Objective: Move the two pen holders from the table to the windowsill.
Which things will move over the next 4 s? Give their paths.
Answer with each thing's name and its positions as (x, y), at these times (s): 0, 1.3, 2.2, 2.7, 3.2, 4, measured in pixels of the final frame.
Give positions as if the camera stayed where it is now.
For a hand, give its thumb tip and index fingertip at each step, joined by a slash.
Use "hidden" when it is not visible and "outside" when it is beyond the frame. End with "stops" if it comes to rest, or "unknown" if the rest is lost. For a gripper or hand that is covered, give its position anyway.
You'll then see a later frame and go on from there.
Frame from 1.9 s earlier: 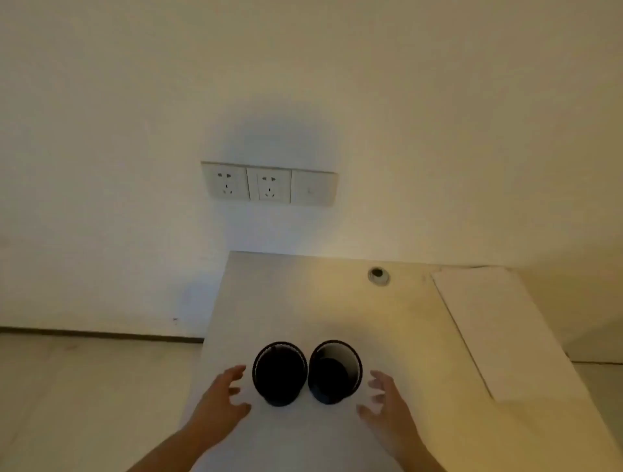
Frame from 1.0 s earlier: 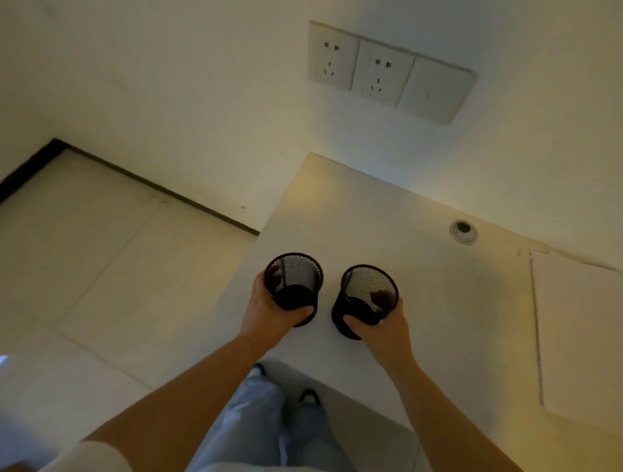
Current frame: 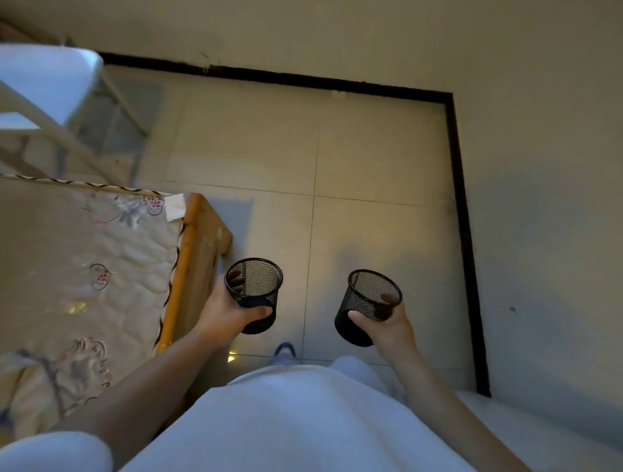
black mesh pen holder: (254, 293) outside outside outside outside outside
black mesh pen holder: (368, 306) outside outside outside outside outside
left hand: (271, 310)/(244, 274) outside outside outside outside outside
right hand: (348, 314)/(375, 293) outside outside outside outside outside

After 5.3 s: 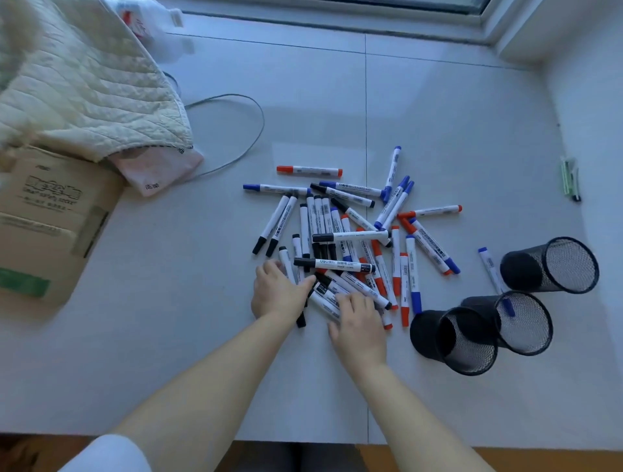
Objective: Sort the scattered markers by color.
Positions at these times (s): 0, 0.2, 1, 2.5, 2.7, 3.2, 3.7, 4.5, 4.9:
bunch of black markers: (293, 280) (287, 278) (211, 308) (192, 334) stops
bunch of black markers: (329, 302) (329, 301) (267, 322) (218, 334) stops
bunch of black markers: (275, 224) (275, 224) (275, 224) (275, 224) (275, 224) (261, 217) (276, 223) (292, 238) (262, 232)
bunch of black markers: (343, 250) (343, 250) (343, 250) (343, 250) (343, 250) (339, 250) (377, 223) (333, 223) (313, 228)
left hand: (310, 274)/(277, 265) (297, 269)/(273, 266) (215, 320)/(202, 317) (212, 282)/(211, 262) (243, 240)/(242, 222) (251, 208)/(281, 209) (272, 213)/(277, 213) (289, 236)/(295, 219) (242, 248)/(248, 228)
right hand: (330, 323)/(338, 296) (330, 332)/(339, 299) (275, 331)/(281, 302) (298, 295)/(305, 273) (326, 273)/(337, 236) (341, 247)/(334, 234) (372, 224)/(373, 229) (345, 229)/(326, 217) (329, 223)/(309, 219)

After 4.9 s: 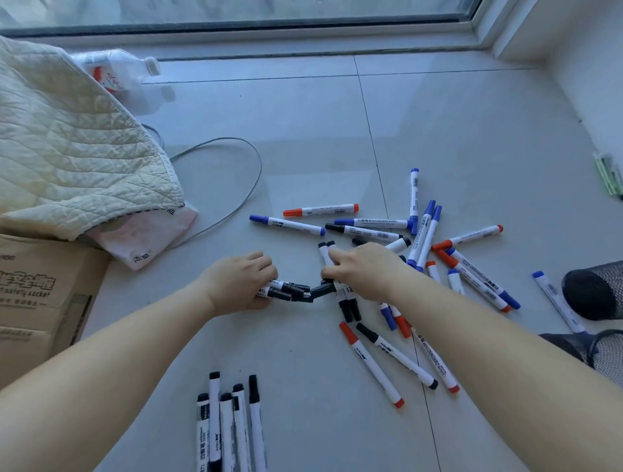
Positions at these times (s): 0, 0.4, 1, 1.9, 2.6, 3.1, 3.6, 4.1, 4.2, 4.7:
bunch of black markers: (275, 290) (268, 278) (367, 323) (341, 307) (264, 290) (164, 372) (137, 439) (111, 448) (109, 445) (106, 444)
bunch of black markers: (336, 277) (343, 247) (414, 249) (395, 234) (365, 222) (289, 384) (235, 410) (224, 409) (223, 409) (213, 409)
left hand: (255, 314)/(260, 289) (263, 286)/(254, 284) (387, 324)/(383, 344) (349, 292)/(346, 310) (277, 285)/(273, 290) (179, 371)/(165, 362) (154, 440)/(114, 410) (146, 443)/(101, 408) (144, 439)/(96, 406) (137, 435)/(102, 396)
right hand: (355, 269)/(329, 267) (350, 248)/(350, 243) (402, 261)/(417, 266) (402, 254)/(411, 253) (369, 226)/(370, 218) (284, 410)/(288, 408) (215, 433)/(231, 418) (208, 417)/(250, 380) (207, 414)/(252, 380) (196, 411)/(238, 372)

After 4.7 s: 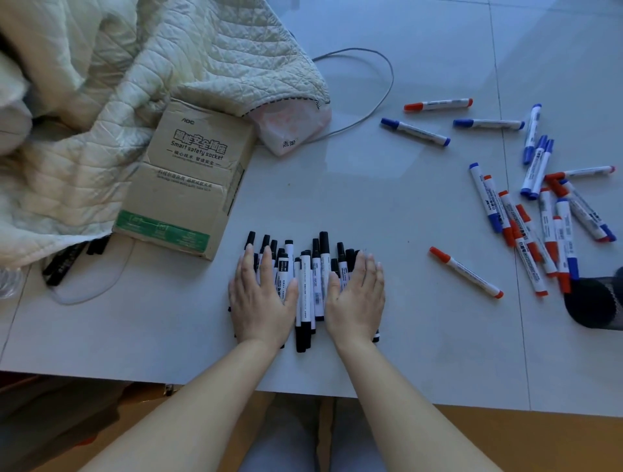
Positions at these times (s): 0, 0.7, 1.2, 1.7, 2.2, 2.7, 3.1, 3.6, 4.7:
bunch of black markers: (271, 277) (255, 284) stops
bunch of black markers: (341, 275) (327, 278) stops
bunch of red markers: (466, 272) (466, 272) (455, 256) (464, 189) (480, 192) (528, 194) (565, 182) (537, 208) (557, 202)
bunch of red markers: (527, 241) (527, 241) (515, 230) (513, 217) (507, 208) (595, 176) (580, 197) (590, 210) (609, 131)
left hand: (292, 277)/(262, 245) (458, 271)/(452, 258) (458, 247)/(454, 241) (493, 199)/(466, 190) (496, 188)/(479, 197) (543, 189)/(535, 199) (590, 155)/(576, 179) (559, 210)/(532, 207) (569, 201)/(556, 207)
right hand: (335, 270)/(366, 249) (523, 262)/(527, 238) (520, 248)/(530, 219) (508, 218)/(529, 201) (510, 216)/(514, 211) (580, 174)/(577, 176) (568, 205)/(565, 196) (579, 201)/(576, 198) (575, 134)/(592, 132)

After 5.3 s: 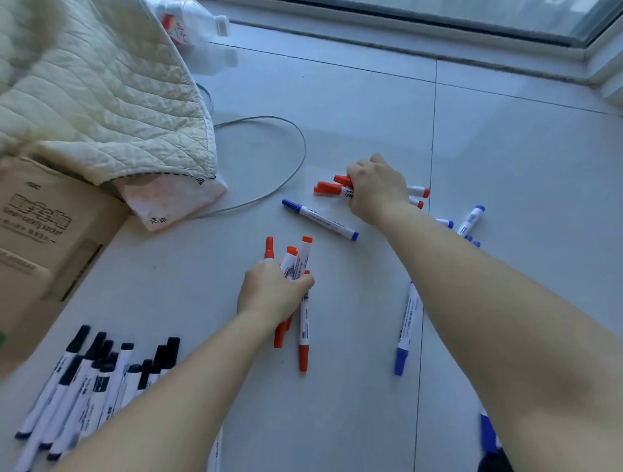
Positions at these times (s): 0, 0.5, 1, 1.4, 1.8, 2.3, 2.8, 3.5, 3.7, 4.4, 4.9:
bunch of red markers: (290, 287) (291, 300) (306, 372) (300, 398) (298, 399) (289, 400) (288, 388) stops
bunch of red markers: (375, 192) (358, 203) (354, 386) (344, 401) (337, 410) (326, 416) (350, 440) stops
bunch of blue markers: hidden hidden (406, 329) (406, 329) (406, 329) (406, 329) (406, 329) (410, 310) (406, 306) (445, 278) (479, 303)
bunch of blue markers: hidden hidden (488, 392) (488, 392) (488, 392) (488, 392) (488, 392) (485, 365) (475, 356) (582, 360) (537, 327)
left hand: (303, 274)/(286, 284) (300, 287)/(284, 268) (318, 370)/(301, 328) (312, 398)/(272, 357) (306, 416)/(284, 358) (300, 405)/(281, 361) (364, 399)/(358, 351) (410, 337)/(399, 299) (399, 321)/(390, 302) (419, 273)/(448, 269) (464, 295)/(501, 296)
right hand: (359, 187)/(354, 181) (345, 208)/(349, 184) (344, 384)/(349, 382) (339, 403)/(365, 372) (338, 398)/(357, 353) (334, 398)/(352, 361) (431, 423)/(445, 388) (497, 382)/(509, 378) (482, 373)/(487, 368) (593, 383)/(595, 372) (526, 320)/(542, 342)

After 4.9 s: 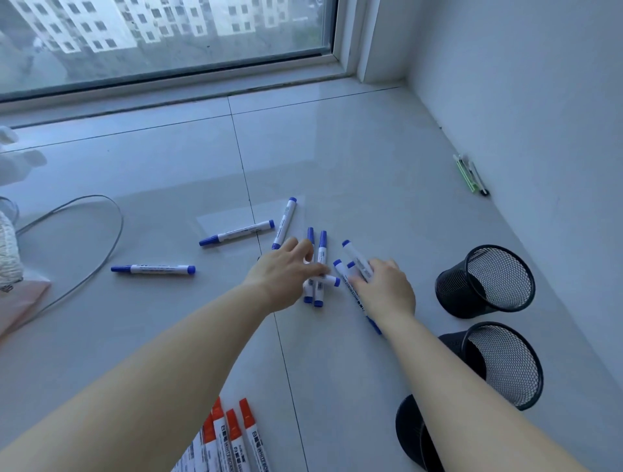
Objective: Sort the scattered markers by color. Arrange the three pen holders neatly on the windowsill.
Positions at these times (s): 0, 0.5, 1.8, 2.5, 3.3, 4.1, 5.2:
bunch of blue markers: (311, 275) (323, 285) (165, 262) (233, 307) (330, 385) (329, 402) (338, 418)
bunch of blue markers: (362, 272) (381, 298) (237, 209) (308, 328) (376, 381) (367, 392) (380, 415)
left hand: (300, 275)/(329, 261) (328, 282)/(326, 269) (165, 269)/(155, 257) (240, 319)/(228, 332) (339, 393)/(320, 395) (319, 398)/(297, 366) (340, 394)/(327, 363)
right hand: (352, 271)/(366, 282) (372, 286)/(381, 297) (228, 206)/(232, 201) (304, 336)/(315, 343) (364, 383)/(386, 348) (351, 395)/(365, 353) (402, 420)/(388, 379)

